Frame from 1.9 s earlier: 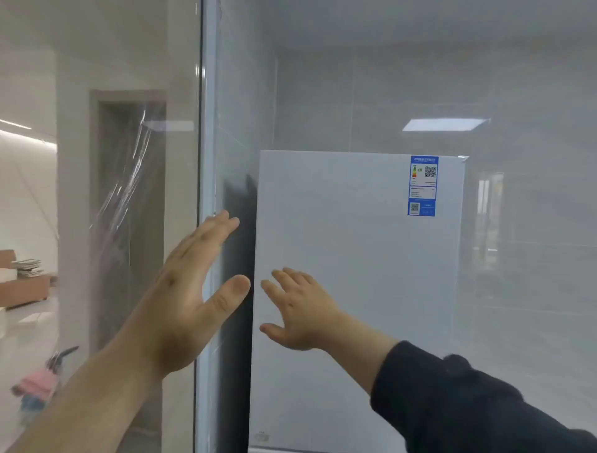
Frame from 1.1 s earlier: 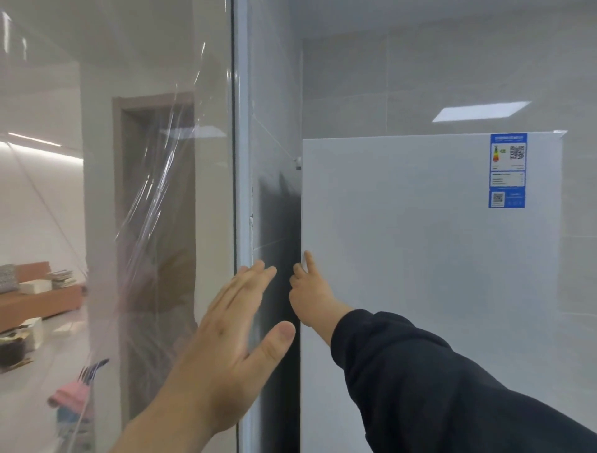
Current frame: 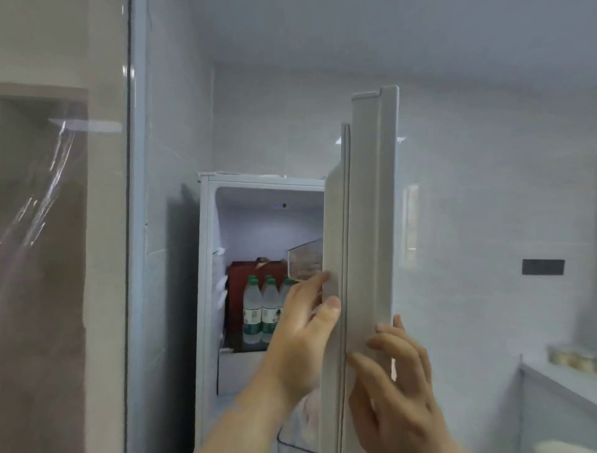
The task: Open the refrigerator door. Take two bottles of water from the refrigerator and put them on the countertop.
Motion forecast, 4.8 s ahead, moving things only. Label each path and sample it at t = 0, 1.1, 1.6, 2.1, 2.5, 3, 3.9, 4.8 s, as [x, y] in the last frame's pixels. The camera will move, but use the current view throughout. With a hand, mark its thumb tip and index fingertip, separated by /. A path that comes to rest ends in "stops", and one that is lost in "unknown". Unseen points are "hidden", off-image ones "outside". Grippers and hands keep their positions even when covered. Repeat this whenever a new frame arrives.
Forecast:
white refrigerator door: [362, 280] [491, 310] [459, 283] stops
green-capped water bottle: [252, 311] [252, 311] [252, 311] [252, 311] [252, 311] [256, 311] [289, 312] outside
green-capped water bottle: [271, 311] [271, 311] [271, 311] [271, 311] [271, 311] [273, 310] [323, 320] outside
left hand: [336, 293]/[341, 273] outside [522, 296]/[513, 272] [259, 304]/[251, 289] [265, 285]/[246, 274] [266, 298]/[256, 287] [299, 306]/[294, 279] outside
right hand: [369, 366]/[346, 355] outside [575, 337]/[565, 304] [301, 311]/[304, 293] [266, 285]/[282, 277] [264, 294]/[275, 288] [311, 296]/[312, 288] outside

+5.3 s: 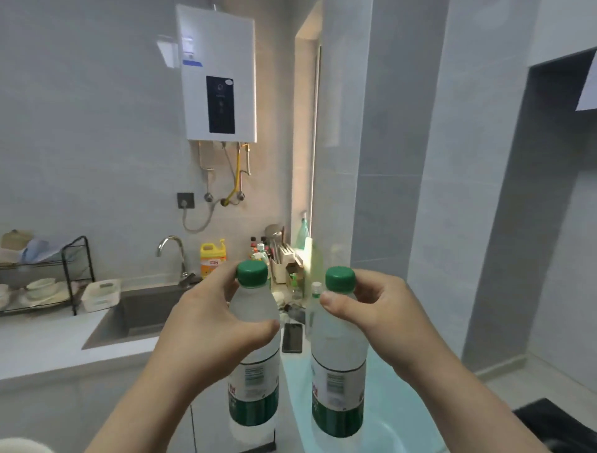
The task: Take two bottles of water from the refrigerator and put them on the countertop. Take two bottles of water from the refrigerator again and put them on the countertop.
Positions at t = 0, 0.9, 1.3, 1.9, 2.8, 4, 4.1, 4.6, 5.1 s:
green-capped water bottle: [253, 353] [350, 332] [347, 347] [347, 350] hidden hidden hidden hidden hidden
green-capped water bottle: [339, 360] [375, 334] [376, 349] [376, 352] hidden hidden hidden hidden hidden
left hand: [277, 324]/[267, 275] [362, 324]/[352, 309] [358, 339]/[350, 326] [361, 344]/[350, 327] [258, 264]/[227, 229] unknown
right hand: [318, 295]/[316, 281] [369, 311]/[372, 310] [372, 329]/[374, 326] [370, 335]/[375, 331] [291, 264]/[278, 229] unknown

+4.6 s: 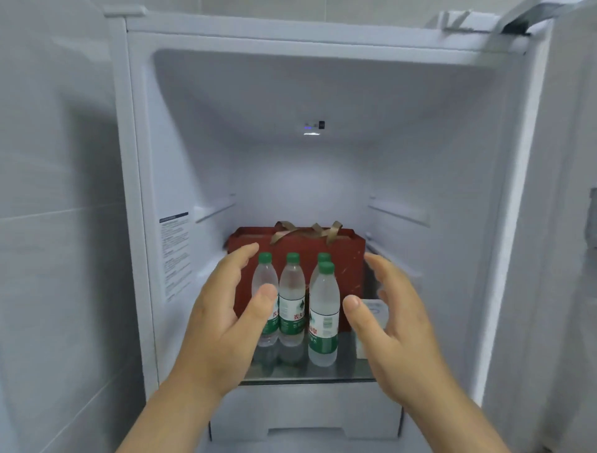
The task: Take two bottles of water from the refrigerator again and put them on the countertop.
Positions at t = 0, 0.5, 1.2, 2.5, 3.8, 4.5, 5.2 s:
left hand: [267, 289]/[264, 246] [270, 256]/[255, 238] [282, 279]/[269, 269] unknown
right hand: [350, 303]/[360, 248] [311, 270]/[344, 251] [305, 293]/[319, 278] unknown

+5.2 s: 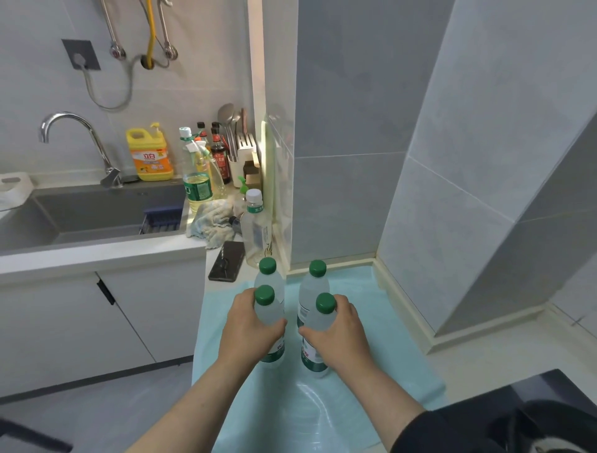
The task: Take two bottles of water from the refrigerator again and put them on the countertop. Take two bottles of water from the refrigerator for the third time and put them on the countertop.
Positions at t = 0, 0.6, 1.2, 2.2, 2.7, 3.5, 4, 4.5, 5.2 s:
left hand: [288, 321]/[271, 298] [185, 236]/[153, 150] unknown
right hand: [299, 329]/[323, 301] [299, 240]/[320, 185] unknown

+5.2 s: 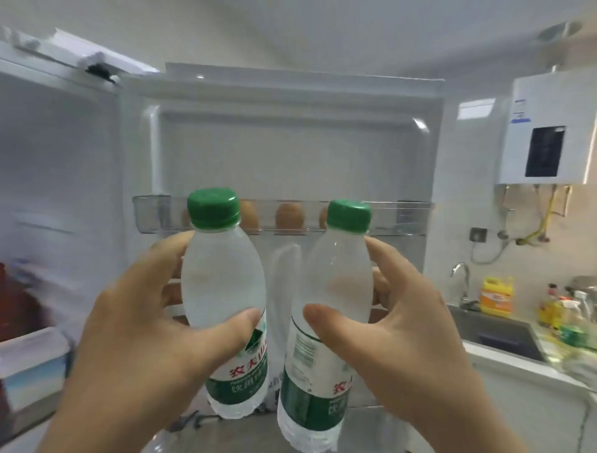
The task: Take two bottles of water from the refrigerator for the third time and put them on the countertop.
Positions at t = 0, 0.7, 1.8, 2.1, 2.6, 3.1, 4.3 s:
green-capped water bottle: [227, 304] outside outside outside outside outside outside
green-capped water bottle: [328, 327] outside outside outside outside outside outside
left hand: [265, 338]/[239, 243] outside outside outside outside outside outside
right hand: [308, 326]/[316, 263] outside outside outside outside outside outside

